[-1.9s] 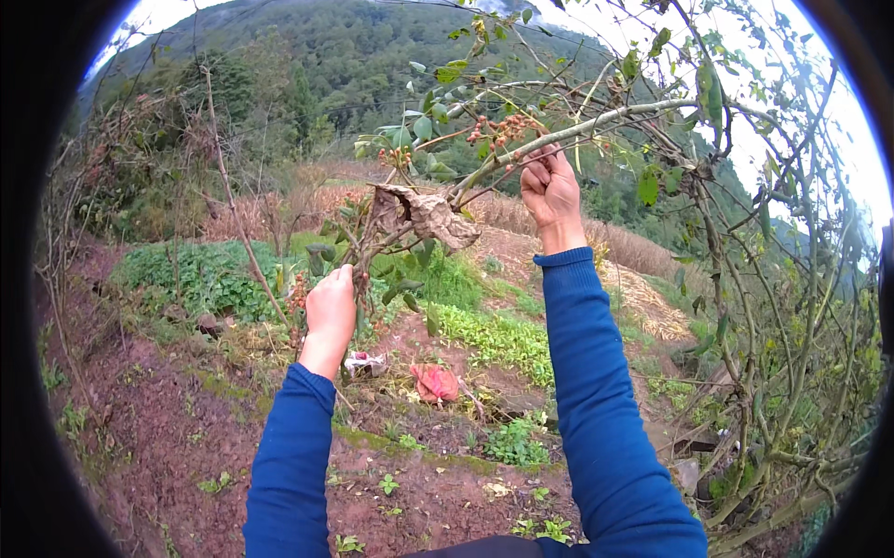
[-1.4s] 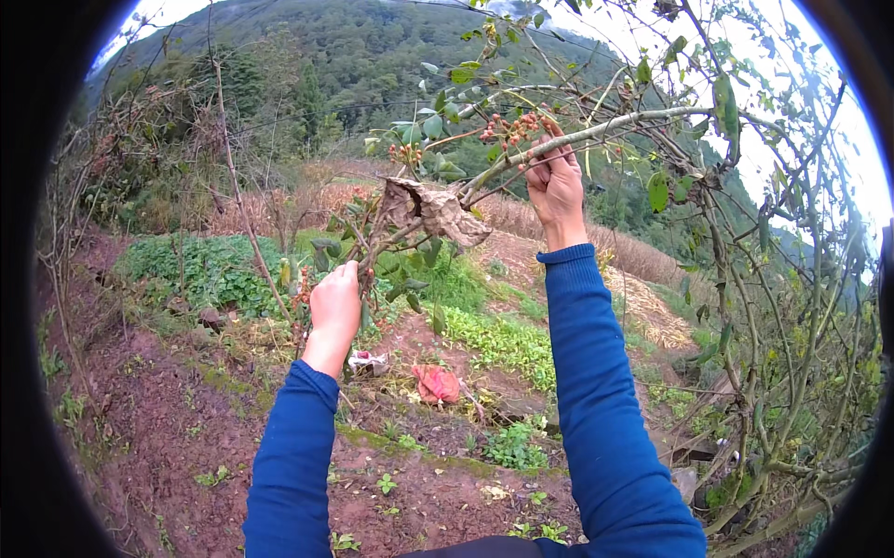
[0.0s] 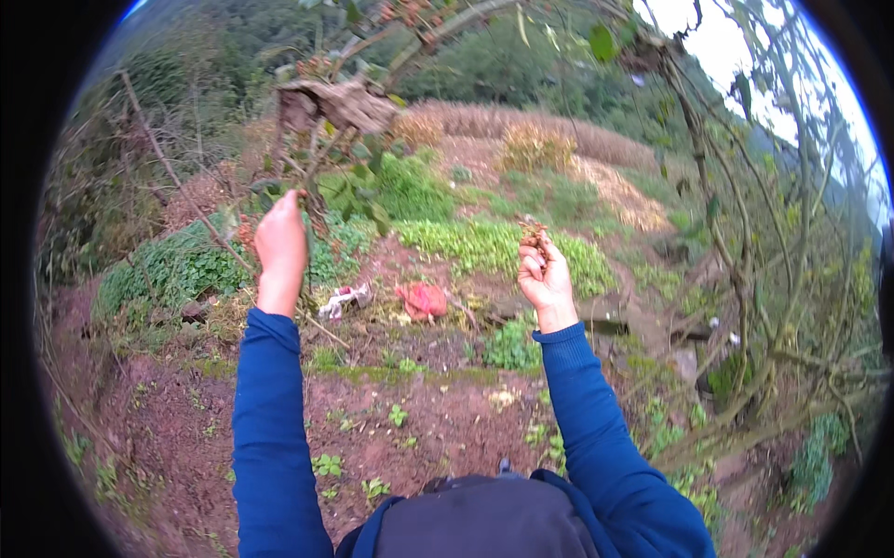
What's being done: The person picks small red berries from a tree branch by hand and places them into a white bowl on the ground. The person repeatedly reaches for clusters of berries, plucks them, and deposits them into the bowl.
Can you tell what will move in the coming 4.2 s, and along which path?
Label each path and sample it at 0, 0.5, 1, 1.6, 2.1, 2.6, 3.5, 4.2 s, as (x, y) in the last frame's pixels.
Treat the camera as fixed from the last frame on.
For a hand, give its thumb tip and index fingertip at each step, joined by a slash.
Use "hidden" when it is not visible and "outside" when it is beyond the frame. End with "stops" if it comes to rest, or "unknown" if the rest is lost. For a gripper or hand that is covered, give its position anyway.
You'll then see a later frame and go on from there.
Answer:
long leafy tree branch: (440, 31) (288, 138) (296, 153) (455, 38) (463, 40) (451, 47) (437, 56) (453, 42)
red berry cluster: (532, 234) (552, 438) hidden hidden hidden hidden hidden hidden
left hand: (289, 212)/(291, 196) (272, 192)/(264, 175) (259, 162)/(249, 146) (304, 213)/(296, 195) (308, 213)/(305, 196) (307, 209)/(305, 193) stops
right hand: (544, 235)/(541, 231) (563, 433)/(555, 429) outside (559, 301)/(557, 296) outside/(509, 4) outside/(430, 20) (420, 16)/(424, 24) (448, 1)/(439, 9)

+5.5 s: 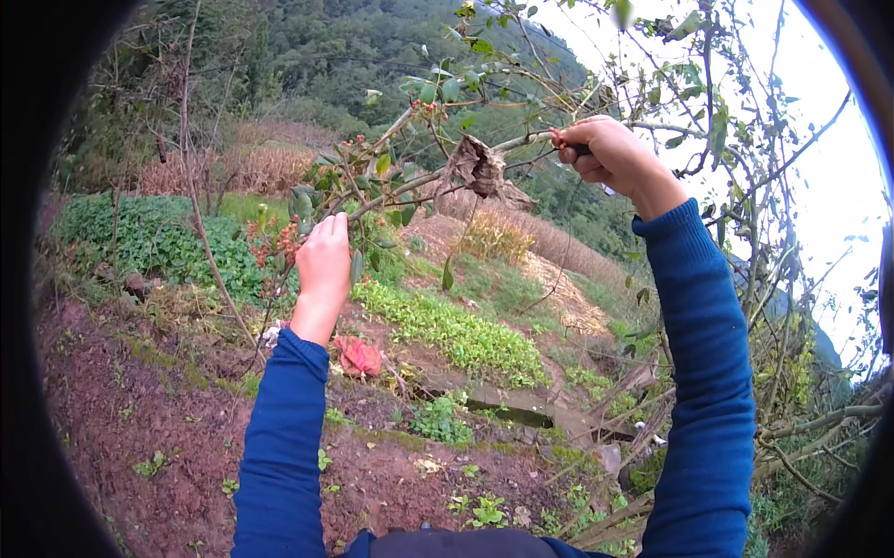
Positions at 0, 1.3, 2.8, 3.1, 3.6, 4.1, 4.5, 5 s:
long leafy tree branch: (517, 142) (498, 164) (503, 168) (507, 172) (480, 207) (478, 213) (481, 212) (489, 206)
red berry cluster: (556, 138) (555, 184) hidden hidden hidden hidden hidden hidden
red berry cluster: (427, 110) (427, 110) (427, 110) (427, 110) (427, 110) (427, 110) (422, 172) (422, 177)
left hand: (337, 239)/(340, 218) (340, 238)/(343, 227) (349, 269)/(354, 241) (351, 270)/(355, 244) (338, 261)/(344, 231) (380, 219)/(373, 195) (428, 188)/(425, 163) (431, 182)/(408, 173)
right hand: (561, 133)/(560, 143) (558, 173)/(561, 191) (498, 310)/(488, 314) (517, 205)/(502, 194) (512, 194)/(494, 192) (504, 206)/(485, 204) stops

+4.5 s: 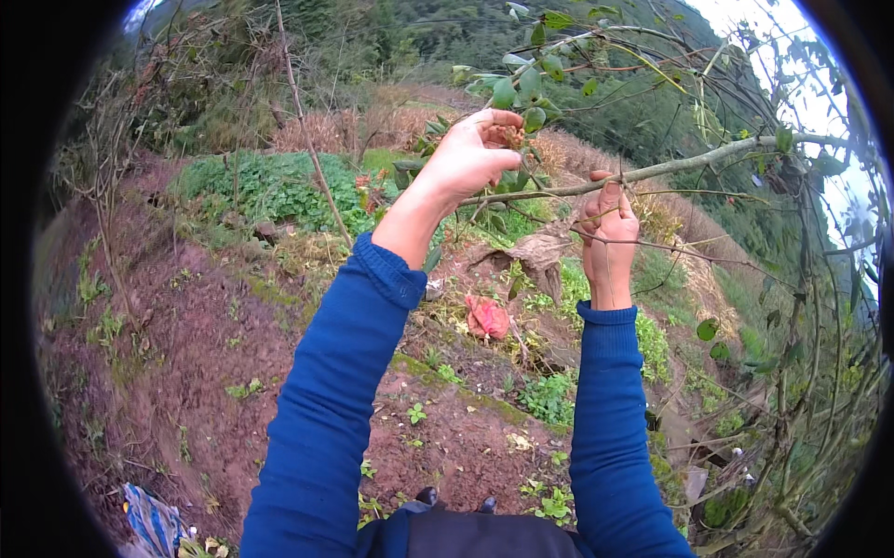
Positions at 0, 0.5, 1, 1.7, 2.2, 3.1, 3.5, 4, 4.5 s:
red berry cluster: (506, 135) (509, 142) (505, 153) (500, 170) (394, 177) hidden hidden hidden hidden
red berry cluster: (453, 142) (453, 142) (453, 142) (453, 142) (453, 142) (442, 156) (434, 161) (440, 166) (439, 167)
left hand: (519, 155)/(518, 125) (524, 147)/(498, 137) (503, 153)/(499, 168) (477, 155)/(491, 160) (394, 155)/(402, 162) (439, 149)/(443, 151) (435, 144)/(438, 157) (438, 152)/(446, 160) (439, 165)/(446, 179)

